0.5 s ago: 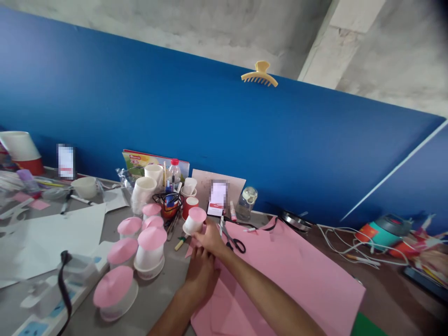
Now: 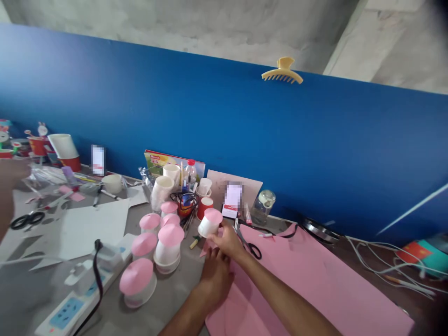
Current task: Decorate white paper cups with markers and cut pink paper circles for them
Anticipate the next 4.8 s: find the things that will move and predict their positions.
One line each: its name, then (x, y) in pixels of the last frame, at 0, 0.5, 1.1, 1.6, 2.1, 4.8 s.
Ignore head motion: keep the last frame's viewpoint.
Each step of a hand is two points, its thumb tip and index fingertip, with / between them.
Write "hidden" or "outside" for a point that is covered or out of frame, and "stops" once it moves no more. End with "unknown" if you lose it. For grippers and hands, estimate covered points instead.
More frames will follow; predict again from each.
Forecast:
white paper cup with pink cone roof and teal drawing: (210, 223) (202, 213) (185, 210) (192, 209) (146, 265) (129, 264)
right hand: (210, 235)/(211, 223) (200, 228)/(204, 209) (184, 224)/(189, 205) (190, 222)/(196, 205) (152, 287)/(159, 250) unknown

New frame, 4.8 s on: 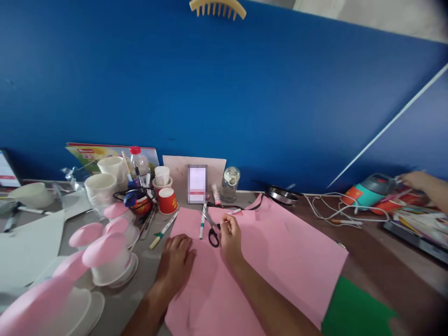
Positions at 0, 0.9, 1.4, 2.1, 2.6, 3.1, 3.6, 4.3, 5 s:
black-handled scissors: (212, 228) (212, 228) (212, 228) (212, 225) (206, 227) (207, 225) (219, 214) (221, 218) (231, 229)
large pink paper sheet with cut edge: (221, 278) (221, 279) (220, 275) (221, 277) (220, 279) (219, 280) (221, 280) (222, 288) (231, 294)
left hand: (191, 248)/(194, 243) (177, 240)/(177, 228) (176, 234)/(165, 222) (191, 235)/(189, 246) (188, 236)/(186, 247) (184, 231)/(185, 251) (182, 232)/(182, 242) (189, 244)/(186, 226) (199, 251)/(192, 261)

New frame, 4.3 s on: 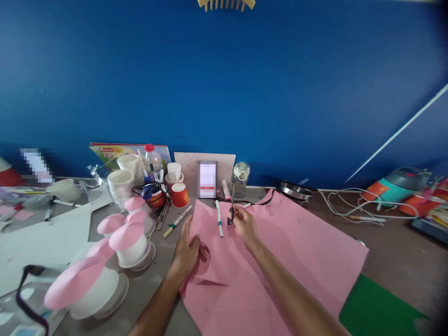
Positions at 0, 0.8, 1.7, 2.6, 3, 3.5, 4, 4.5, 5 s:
black-handled scissors: (232, 211) (242, 222) (239, 240) (245, 231) stops
white marker with teal band: (219, 218) (219, 218) (219, 218) (210, 210) (206, 219) (206, 217) (208, 214) (192, 206) (203, 214)
small white marker cap: hidden hidden hidden hidden hidden hidden hidden (204, 256) (220, 225)
large pink paper sheet with cut edge: (234, 275) (244, 281) (241, 277) (238, 272) stops
left hand: (202, 235)/(199, 219) (211, 241)/(206, 250) (206, 236)/(207, 235) (199, 227)/(196, 222) (201, 225)/(200, 229) (201, 226)/(201, 226) (202, 227)/(202, 225) (186, 217)/(184, 221) (196, 221)/(196, 225)
right hand: (231, 212)/(228, 208) (244, 227)/(242, 218) (238, 243)/(234, 240) (220, 228)/(215, 231) (207, 239)/(208, 250) (203, 249)/(207, 256) (205, 248)/(202, 262) (201, 265)/(211, 267) (224, 229)/(219, 226)

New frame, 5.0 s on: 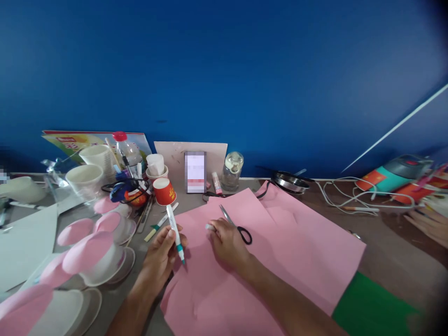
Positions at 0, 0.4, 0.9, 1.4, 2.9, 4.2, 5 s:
white paper cup with pink cone roof and teal drawing: (31, 311) (31, 311) (31, 311) (31, 311) (31, 311) (27, 322) (134, 287)
white paper cup with pink cone roof and pink pattern: (74, 311) (74, 311) (74, 311) (74, 311) (74, 311) (99, 310) (160, 330)
white marker with teal band: (176, 234) (188, 239) (212, 234) (210, 226) (209, 224) (208, 224) (200, 276)
small white marker cap: (209, 227) hidden hidden hidden hidden hidden (226, 240)
left hand: (178, 228)/(180, 230) (191, 235)/(192, 234) (192, 238)/(195, 240) (176, 228)/(175, 226) outside (50, 332)/(28, 311) (109, 317)/(138, 272)
right hand: (213, 231)/(208, 228) (207, 232)/(201, 231) (214, 228)/(210, 228) (206, 238)/(197, 230) (205, 245)/(196, 227) (204, 245)/(194, 228) (183, 319)/(171, 318)

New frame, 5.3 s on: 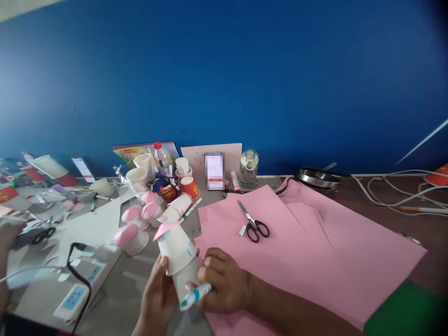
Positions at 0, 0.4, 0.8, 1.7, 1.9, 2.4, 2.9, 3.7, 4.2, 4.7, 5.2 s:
white paper cup with pink cone roof and teal drawing: (175, 246) (159, 234) (116, 262) (155, 264) (161, 264) (202, 218) (207, 216) (208, 219) (210, 224) (215, 226) (212, 228)
white paper cup with pink cone roof and pink pattern: (188, 280) (187, 274) (200, 249) (165, 247) (147, 250) stops
white marker with teal band: (196, 296) (199, 283) (213, 236) (179, 236) (211, 211) (235, 212) (236, 215) (236, 212) (226, 205) (232, 203) (225, 213)
left hand: (170, 255)/(178, 240) (144, 239)/(163, 225) (82, 283)/(123, 245) unknown
right hand: (191, 287)/(198, 294) (194, 286)/(197, 291) (211, 253)/(201, 252) (165, 265)/(164, 243) (199, 227)/(197, 214) (224, 223)/(221, 210) (227, 226)/(221, 213) (224, 231)/(224, 212) (226, 224)/(219, 208) (227, 228)/(223, 207) (225, 229)/(227, 204)

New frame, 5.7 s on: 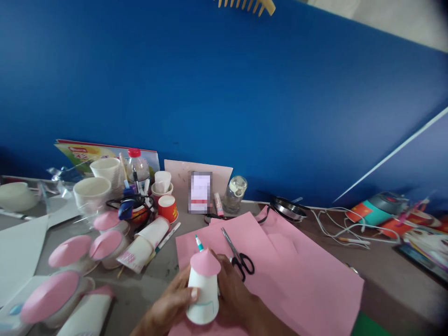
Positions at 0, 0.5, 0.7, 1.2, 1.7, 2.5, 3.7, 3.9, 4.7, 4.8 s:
white paper cup with pink cone roof and teal drawing: (203, 287) (205, 275) (209, 277) (188, 259) (210, 282) (209, 268) (217, 284) stops
white marker with teal band: (199, 245) (193, 242) (197, 243) (181, 232) (198, 244) (182, 241) (203, 253) (209, 255) (216, 257) (216, 257)
small white marker cap: (229, 265) (229, 265) (229, 265) (229, 265) (229, 265) (231, 242) (235, 241) (232, 243) stops
left hand: (200, 291)/(214, 261) (206, 278)/(209, 253) (210, 283)/(213, 261) (184, 259)/(197, 246) (213, 286)/(215, 262) (203, 273)/(196, 238) (200, 263)/(202, 254) (202, 266)/(207, 257) (204, 267)/(212, 257) (204, 267)/(212, 257)
right hand: (210, 290)/(211, 251) (224, 263)/(218, 239) (226, 255)/(220, 236) (235, 239)/(228, 233) (236, 263)/(227, 266) (232, 245)/(229, 245) (237, 244)/(235, 242) (234, 247)/(232, 245) (231, 249)/(229, 248) (230, 251)/(228, 249)

